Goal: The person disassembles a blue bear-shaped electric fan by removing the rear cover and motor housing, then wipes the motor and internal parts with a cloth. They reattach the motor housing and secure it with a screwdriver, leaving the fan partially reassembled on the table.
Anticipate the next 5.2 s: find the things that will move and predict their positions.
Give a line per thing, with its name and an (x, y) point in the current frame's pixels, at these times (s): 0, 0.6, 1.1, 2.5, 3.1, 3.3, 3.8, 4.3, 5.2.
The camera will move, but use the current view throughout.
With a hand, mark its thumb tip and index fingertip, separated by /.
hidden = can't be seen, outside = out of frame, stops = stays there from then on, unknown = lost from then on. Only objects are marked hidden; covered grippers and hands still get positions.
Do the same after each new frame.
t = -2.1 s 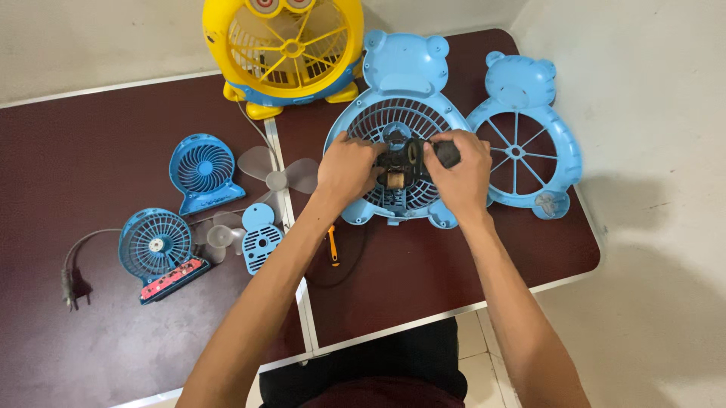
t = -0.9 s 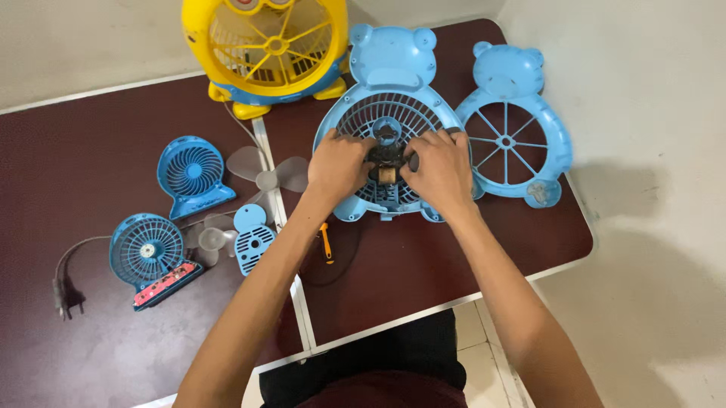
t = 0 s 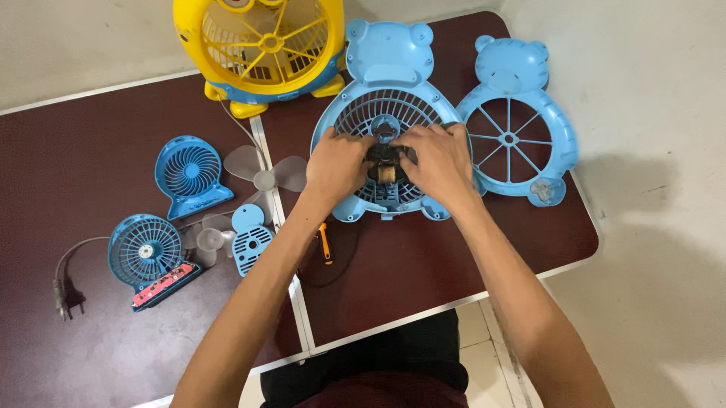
dark camouflage cloth: (399, 153) (404, 145) (398, 152) (403, 153) (409, 147) (412, 143) (426, 148) (393, 196) (356, 185)
black fan motor with copper coil: (386, 168) (384, 167) (385, 166) (384, 167) (387, 165) (386, 163) (379, 190) (379, 190) hidden
left hand: (369, 165)/(372, 146) (367, 169)/(370, 147) (369, 168)/(373, 147) (368, 166)/(376, 140) (366, 166)/(369, 138) (366, 164)/(366, 138) (353, 158)/(373, 148) (345, 177)/(348, 155) (338, 171)/(336, 156)
right hand: (400, 157)/(394, 148) (402, 147)/(402, 137) (399, 154)/(393, 146) (399, 153)/(395, 146) (405, 149)/(407, 140) (407, 144)/(409, 136) (415, 141)/(417, 131) (393, 152)/(394, 138) (391, 167)/(380, 158)

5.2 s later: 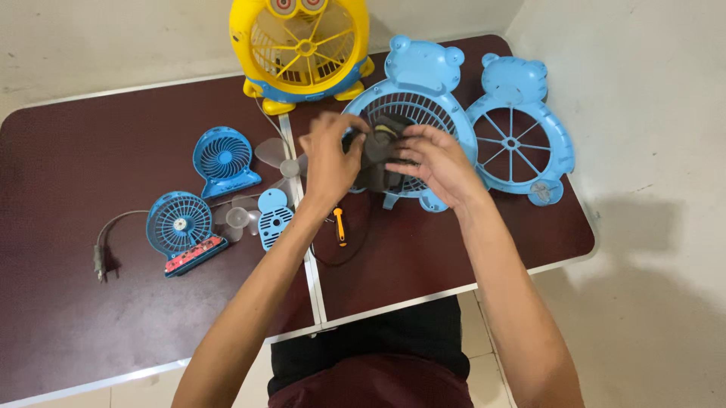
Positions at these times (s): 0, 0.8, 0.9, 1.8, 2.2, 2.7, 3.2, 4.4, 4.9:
dark camouflage cloth: (378, 153) (334, 141) stops
left hand: (363, 140)/(363, 125) (383, 150)/(390, 140) (382, 150)/(384, 145) (380, 151)/(387, 150) (385, 146)/(391, 141) (387, 147)/(389, 141) (388, 150)/(389, 145) (386, 155)/(387, 151) (385, 147)/(388, 147)
right hand: (409, 140)/(399, 133) (415, 149)/(411, 132) (416, 147)/(412, 132) (419, 139)/(413, 128) stops

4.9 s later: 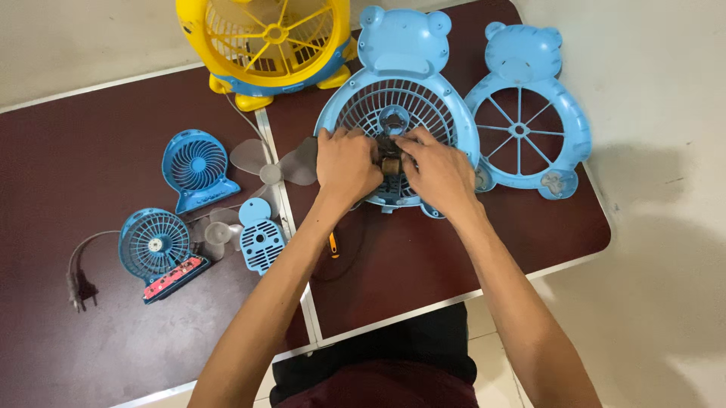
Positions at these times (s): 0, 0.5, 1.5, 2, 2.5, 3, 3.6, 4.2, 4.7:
dark camouflage cloth: (307, 154) (307, 155) (311, 155) (356, 175) (412, 184) (470, 128) (410, 129) stops
left hand: (369, 163)/(372, 162) (368, 163)/(371, 162) (370, 171)/(369, 168) (364, 154)/(369, 134) (409, 142)/(392, 98) (390, 157)/(394, 136) (384, 166)/(380, 146) (387, 180)/(375, 143) (390, 180)/(378, 148)
right hand: (404, 155)/(395, 140) (405, 156)/(396, 141) (405, 156)/(396, 143) (436, 146)/(423, 136) (405, 195)/(421, 142) (462, 139)/(475, 101) (413, 155)/(403, 130) (413, 158)/(399, 135) (418, 162)/(399, 143)

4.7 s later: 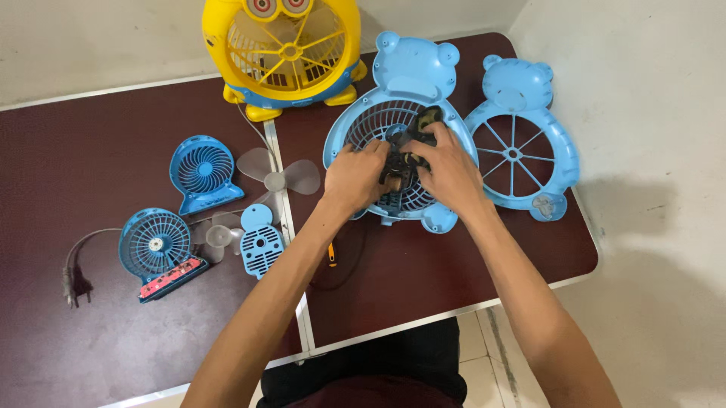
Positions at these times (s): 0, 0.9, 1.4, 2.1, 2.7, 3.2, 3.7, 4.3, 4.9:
right hand: (422, 172)/(405, 152) (424, 171)/(409, 148) (424, 170)/(410, 148) (435, 172)/(421, 159) (434, 171)/(419, 157) (431, 170)/(421, 156) (430, 163)/(420, 147) (416, 157)/(407, 135) (422, 151)/(413, 124)

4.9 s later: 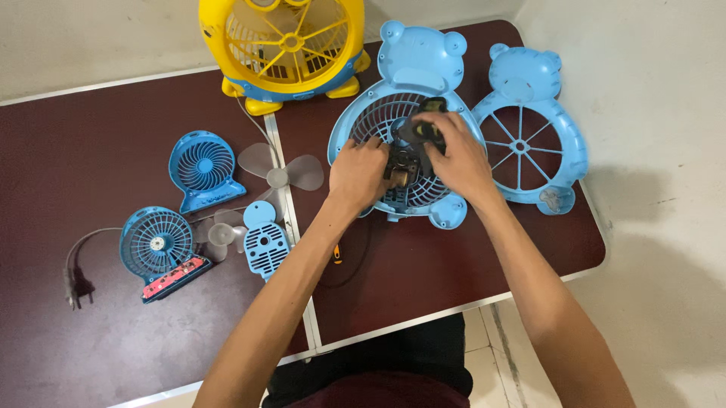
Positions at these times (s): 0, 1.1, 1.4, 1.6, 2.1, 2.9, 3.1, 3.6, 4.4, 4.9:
dark camouflage cloth: (424, 128) (420, 126) (420, 129) (421, 128) (426, 126) (439, 134) (442, 131) (463, 127) (516, 171) (518, 242)
black fan motor with copper coil: (400, 170) (400, 168) (401, 168) (401, 169) (402, 169) (400, 166) (399, 164) (403, 169) (415, 173) (424, 176)
left hand: (395, 185)/(381, 158) (387, 179)/(386, 158) (387, 181)/(387, 159) (387, 178)/(387, 159) (388, 170)/(388, 159) (388, 179)/(387, 146) (385, 177)/(409, 132) (388, 183)/(401, 147) (462, 201)/(477, 160) (519, 251)/(546, 219)
right hand: (425, 146)/(416, 118) (429, 155)/(412, 130) (434, 162)/(408, 141) (434, 155)/(412, 131) (433, 162)/(417, 140) (449, 147)/(440, 129) (460, 144)/(455, 123) (481, 145)/(482, 120) (539, 192)/(573, 163) (547, 253)/(555, 234)

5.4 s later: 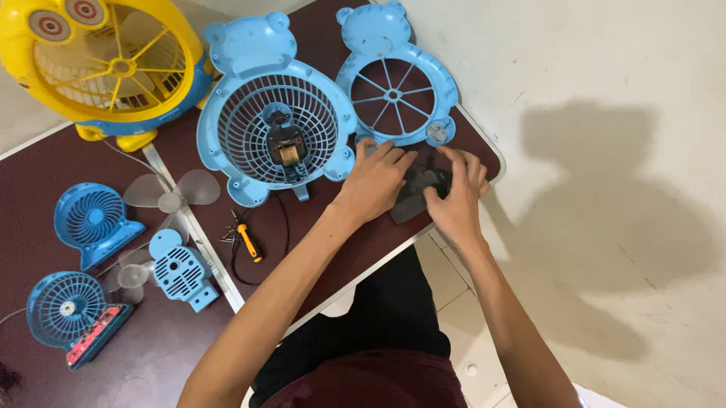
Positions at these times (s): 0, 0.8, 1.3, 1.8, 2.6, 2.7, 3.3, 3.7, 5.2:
dark camouflage cloth: (422, 188) (438, 188) stops
black fan motor with copper coil: (287, 148) (278, 154) (277, 149) (275, 151) (276, 152) (277, 152) (274, 150) (271, 150) (242, 174)
left hand: (400, 183)/(412, 155) (246, 156)/(250, 134) (249, 159)/(258, 137) (251, 164)/(259, 140) (245, 162)/(260, 135) (247, 163)/(260, 136) (246, 163)/(261, 134) (245, 152)/(253, 124) (160, 273)/(151, 259)
right hand: (431, 193)/(439, 150) (286, 162)/(263, 116) (282, 168)/(267, 128) (275, 170)/(260, 121) (297, 138)/(286, 127) (289, 138)/(285, 129) (282, 141)/(283, 131) (284, 143)/(277, 123) (193, 272)/(170, 255)

